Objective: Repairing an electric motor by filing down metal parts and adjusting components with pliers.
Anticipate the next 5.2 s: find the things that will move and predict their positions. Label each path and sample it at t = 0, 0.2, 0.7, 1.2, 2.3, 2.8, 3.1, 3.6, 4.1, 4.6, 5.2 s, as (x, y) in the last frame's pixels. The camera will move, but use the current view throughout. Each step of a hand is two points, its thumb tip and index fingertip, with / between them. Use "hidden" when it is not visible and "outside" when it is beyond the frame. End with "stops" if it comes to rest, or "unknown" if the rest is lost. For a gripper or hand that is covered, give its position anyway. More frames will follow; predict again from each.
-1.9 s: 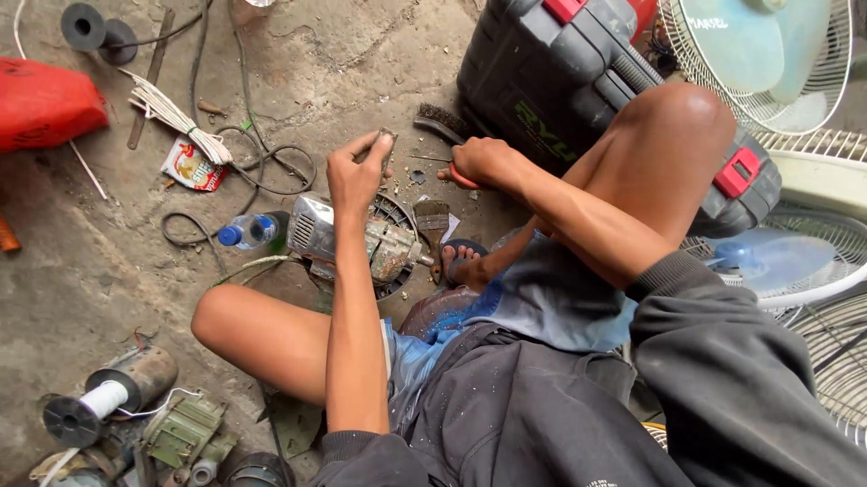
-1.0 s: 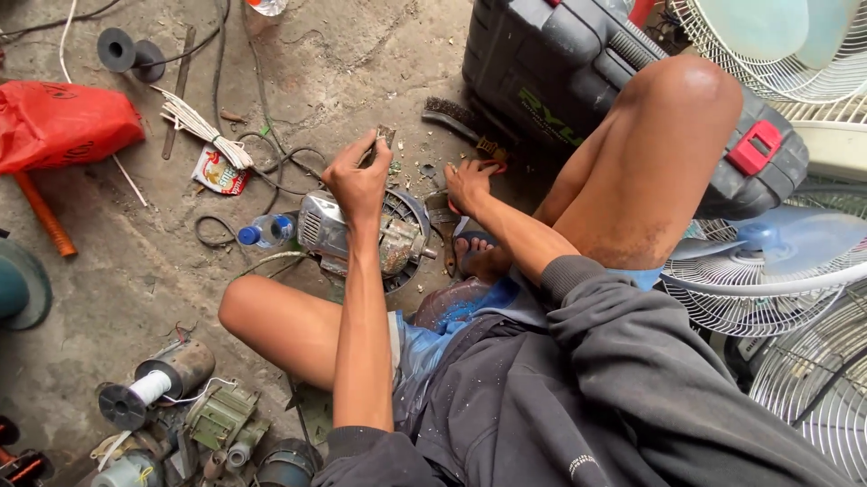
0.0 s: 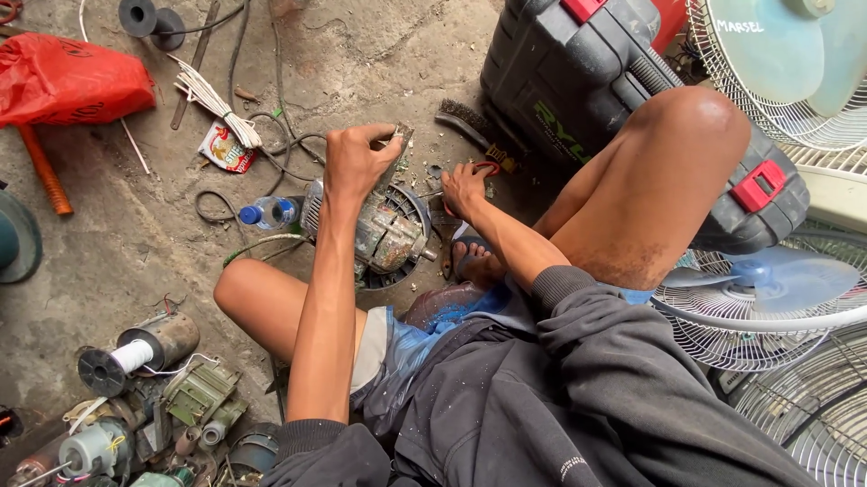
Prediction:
left hand: (398, 140)/(394, 130) (399, 135)/(396, 133) (388, 137)/(391, 138) (390, 132)/(392, 129) (396, 139)/(402, 131) (397, 135)/(401, 132) (401, 135)/(405, 132) (392, 133)/(396, 126) (404, 129)/(408, 127) (403, 156)/(402, 139) (413, 155)/(385, 161)
right hand: (449, 181)/(456, 180) (450, 183)/(456, 181) (450, 184)/(457, 178) (450, 188)/(463, 176) (452, 192)/(456, 188) stops

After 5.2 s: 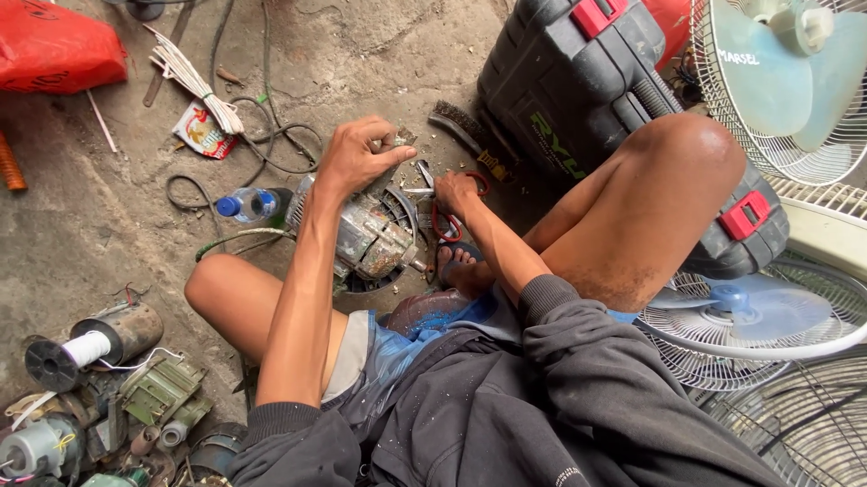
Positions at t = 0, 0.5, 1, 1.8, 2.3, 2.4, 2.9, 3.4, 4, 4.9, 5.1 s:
wire brush with yellow handle: (467, 138) (467, 138) (467, 138) (467, 135) (470, 135) (471, 136) (473, 110) (384, 142) (368, 127) (376, 171) (374, 108)
left hand: (409, 151)/(379, 154) (405, 152)/(401, 139) (410, 143)/(383, 150) (402, 133)/(406, 163) (400, 131)/(391, 161) (401, 129)/(391, 161) (394, 137)/(396, 146) (385, 199)/(372, 184) (378, 197)/(368, 174) (381, 191)/(370, 180) (381, 192)/(373, 180)
right hand: (438, 195)/(446, 188) (438, 199)/(446, 188) (436, 189)/(445, 188) (484, 172)/(502, 150) (496, 173)/(499, 165) (495, 176)/(498, 166) (473, 118)/(494, 138) (429, 194)/(420, 151) (424, 190)/(410, 145) (422, 228)/(409, 187) (421, 169)/(409, 122)

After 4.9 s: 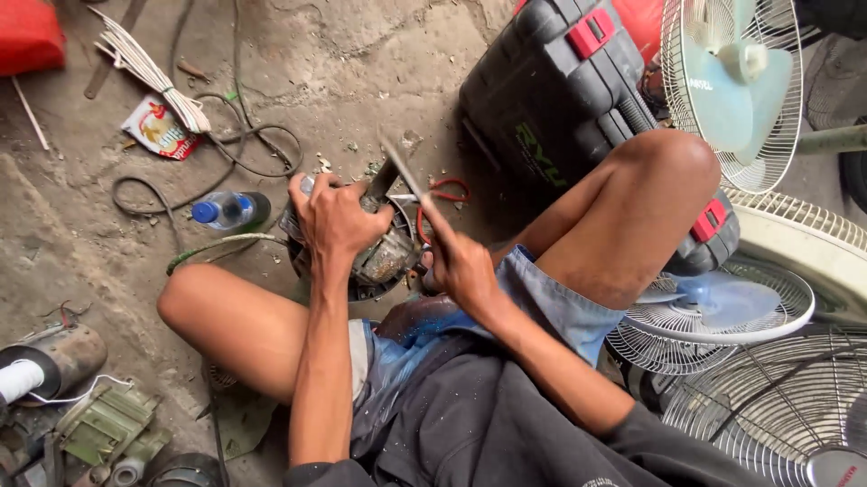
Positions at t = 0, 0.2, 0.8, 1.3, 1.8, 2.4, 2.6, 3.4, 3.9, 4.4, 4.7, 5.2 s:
electric motor with metal bracket: (363, 238) (362, 237) (358, 235) (355, 236) (361, 241) (355, 239) (352, 236) (354, 238) (354, 235) (353, 243) (352, 240) (347, 232)
wire brush with yellow handle: (420, 193) (430, 141) (426, 192) (419, 179) (407, 159) (408, 135) (407, 147) (403, 153) (424, 122) (423, 159) (446, 133) (439, 205)
left hand: (380, 203)/(365, 190) (379, 204)/(367, 190) (375, 199)/(362, 181) (376, 198)/(358, 188) (379, 201)/(363, 191) (376, 194)/(358, 188) (385, 202)/(362, 189) (376, 196)/(359, 190) (374, 195)/(358, 188) (378, 198)/(354, 194) (368, 205)/(353, 191) (327, 188)/(282, 167)
right hand: (430, 242)/(421, 202) (430, 184)/(425, 138) (428, 244)/(417, 205) (427, 245)/(420, 204) (429, 223)/(421, 178) (420, 204)/(414, 157) (420, 216)/(414, 176) (421, 206)/(410, 166) (412, 173)/(406, 127) (413, 228)/(403, 186) (419, 202)/(413, 156) (413, 260)/(406, 225)

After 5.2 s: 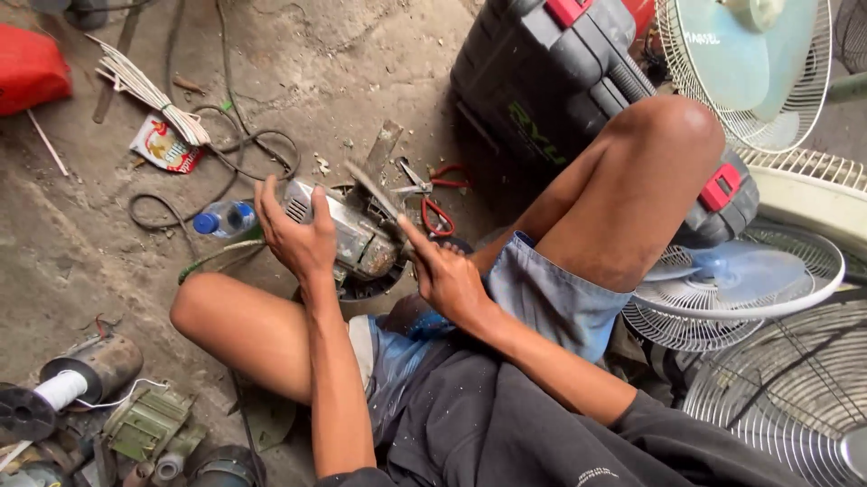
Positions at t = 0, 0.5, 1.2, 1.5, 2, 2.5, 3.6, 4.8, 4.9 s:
electric motor with metal bracket: (344, 233) (347, 232) (340, 230) (338, 228) (335, 227) (341, 232) (324, 218) (336, 208) (338, 210)
wire brush with yellow handle: (393, 211) (394, 202) (381, 209) (375, 139) (375, 205) (378, 197) (327, 171) (345, 180) (345, 181)
left hand: (321, 191)/(274, 174) (317, 189)/(295, 186) (312, 189)/(287, 186) (304, 188)/(282, 182) (302, 185)/(283, 179) (308, 195)/(290, 191) (264, 185)/(275, 189) (271, 176)/(294, 196) (269, 176)/(291, 196)
right hand: (411, 255)/(399, 221) (420, 246)/(403, 213) (404, 253)/(387, 222) (397, 193)/(382, 149) (402, 254)/(384, 218) (404, 240)/(385, 207) (371, 217)/(341, 176) (381, 220)/(359, 177) (381, 221)/(357, 179)

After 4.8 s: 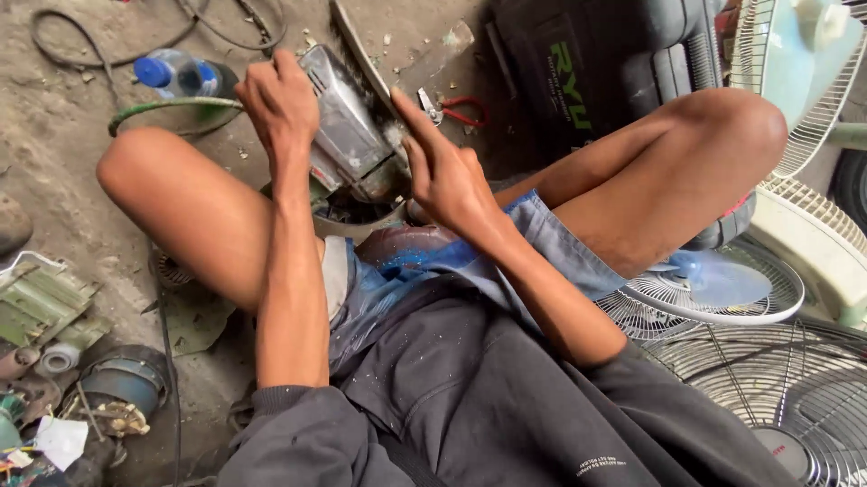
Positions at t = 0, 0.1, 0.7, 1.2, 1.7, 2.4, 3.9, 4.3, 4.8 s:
electric motor with metal bracket: (347, 122) (349, 124) (355, 130) (353, 130) (364, 139) (372, 140) (360, 129) (360, 143) (356, 141)
wire brush with yellow handle: (385, 89) (386, 90) (423, 153) (428, 154) (421, 142) (389, 106) (412, 131) (414, 150) (393, 116)
left hand: (282, 58)/(301, 93) (280, 57)/(298, 92) (283, 60)/(301, 78) (290, 70)/(299, 83) (307, 85)/(309, 96) (315, 85)/(316, 99) (303, 72)/(305, 85) (302, 93)/(305, 106) (300, 82)/(303, 92)
right hand: (412, 149)/(402, 91) (413, 151)/(401, 93) (457, 220)/(444, 165) (470, 218)/(451, 163) (452, 200)/(437, 151) (414, 164)/(397, 109) (441, 185)/(417, 135) (458, 205)/(431, 156) (419, 171)/(401, 116)

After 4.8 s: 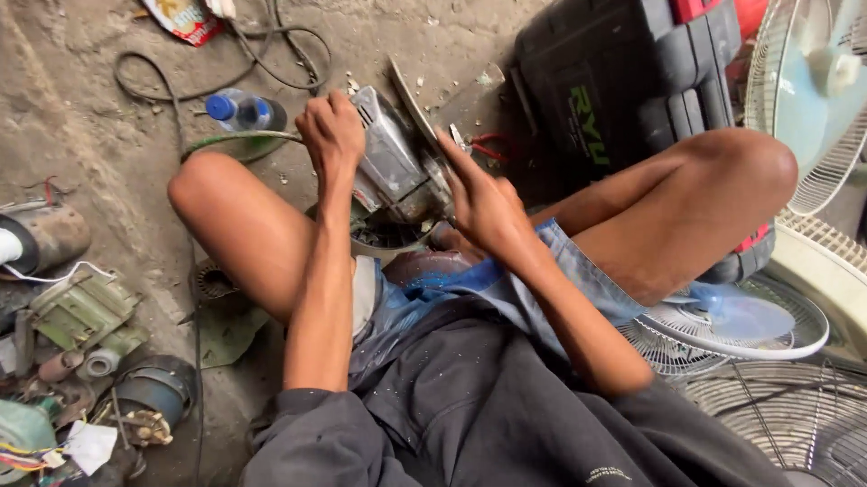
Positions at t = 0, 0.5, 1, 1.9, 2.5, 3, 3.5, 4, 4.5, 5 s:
electric motor with metal bracket: (387, 156) (384, 138) (392, 149) (392, 144) (400, 153) (401, 159) (404, 155) (397, 144) (404, 153) (395, 160)
wire brush with yellow handle: (431, 131) (412, 95) (429, 95) (428, 109) (468, 173) (452, 162) (441, 132) (423, 110) (422, 98) (437, 150)
left hand: (341, 100)/(342, 110) (329, 79)/(336, 115) (346, 102)/(345, 115) (336, 76)/(347, 118) (348, 96)/(350, 109) (360, 97)/(356, 110) (345, 85)/(360, 117) (338, 74)/(354, 104) (351, 87)/(344, 117) (347, 110)/(344, 119)
right hand: (451, 182)/(438, 132) (436, 156)/(430, 102) (451, 141)/(434, 97) (448, 169)/(443, 114) (492, 226)/(480, 177) (478, 219)/(465, 169) (469, 184)/(459, 137) (450, 168)/(439, 112) (451, 156)/(439, 109) (462, 211)/(446, 157)

